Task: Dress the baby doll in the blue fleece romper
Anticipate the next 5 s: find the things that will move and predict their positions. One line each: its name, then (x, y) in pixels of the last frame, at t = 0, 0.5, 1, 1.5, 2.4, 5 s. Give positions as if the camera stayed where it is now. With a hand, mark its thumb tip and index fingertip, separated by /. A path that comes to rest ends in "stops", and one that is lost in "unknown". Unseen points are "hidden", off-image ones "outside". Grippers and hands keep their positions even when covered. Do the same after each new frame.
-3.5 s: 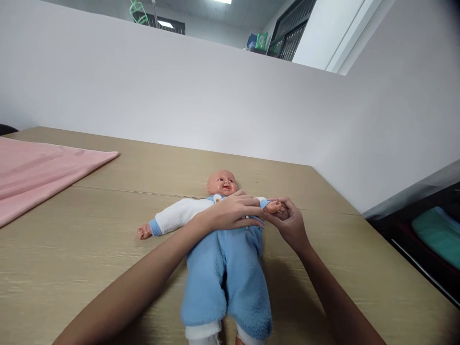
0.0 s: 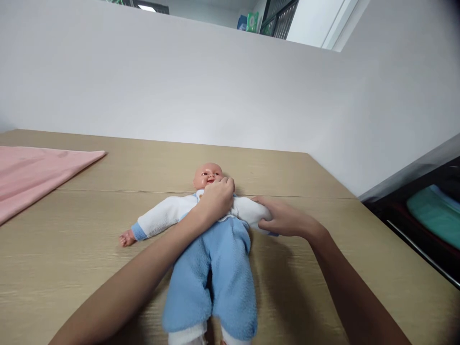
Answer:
baby doll in white top: (210, 218) (209, 219) (213, 219) (214, 219) (215, 218) (221, 219)
left hand: (227, 192)/(231, 191) (233, 197)/(230, 196) (235, 195)/(233, 195) (221, 186)/(221, 187) (198, 199)/(197, 203) (208, 205)/(203, 200)
right hand: (261, 224)/(243, 204) (252, 227)/(242, 210) unknown

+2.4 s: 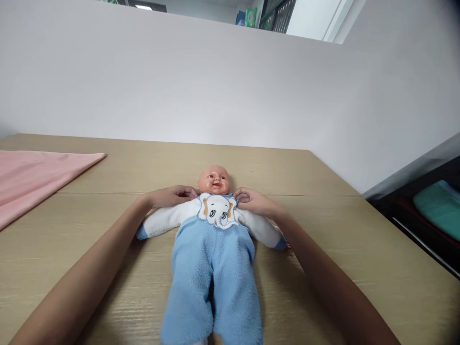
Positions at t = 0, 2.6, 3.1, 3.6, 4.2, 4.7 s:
baby doll in white top: (216, 218) (222, 220) (223, 220) (224, 212) (223, 212) (224, 221)
blue fleece romper: (213, 255) (217, 254) (216, 252) (223, 246) (222, 244) (223, 260)
left hand: (198, 200)/(197, 204) (209, 206)/(204, 201) (208, 204)/(197, 202) (207, 199)/(199, 197) (197, 204)/(191, 201) (264, 232)/(258, 198)
right hand: (232, 207)/(232, 201) (244, 200)/(240, 202) (266, 229)/(255, 216) (261, 217)/(256, 206) (278, 230)/(281, 217) (283, 214)/(293, 196)

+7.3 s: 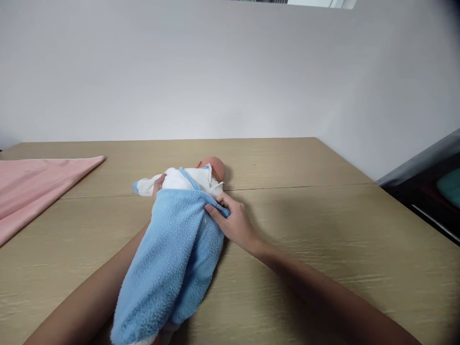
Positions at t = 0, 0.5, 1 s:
baby doll in white top: (188, 195) (198, 197) (210, 199)
blue fleece romper: (176, 247) (180, 254) (185, 264)
right hand: (206, 205)/(213, 209) (242, 188)/(238, 188) (243, 183)/(229, 177)

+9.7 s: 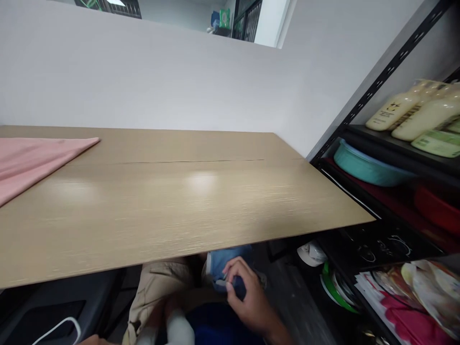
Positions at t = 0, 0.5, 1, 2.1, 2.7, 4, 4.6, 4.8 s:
baby doll in white top: hidden hidden (186, 292) (197, 190) (197, 184) (197, 177) stops

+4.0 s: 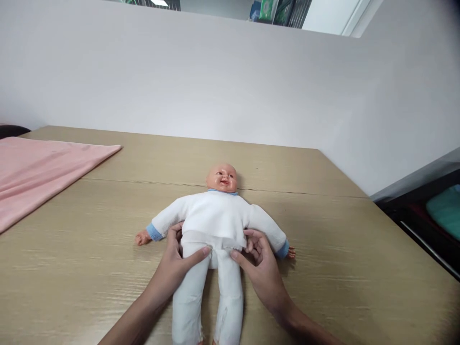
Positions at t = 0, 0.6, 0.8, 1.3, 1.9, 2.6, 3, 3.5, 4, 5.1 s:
baby doll in white top: (214, 226) (215, 225) (217, 226) (219, 210) stops
left hand: (208, 242)/(191, 225) (208, 244)/(200, 220) (210, 240)/(201, 219) (208, 223)/(195, 214) (179, 294)/(184, 274) outside outside unknown
right hand: (232, 249)/(243, 235) (233, 255)/(243, 224) (233, 253)/(244, 225) (241, 233)/(248, 213) unknown

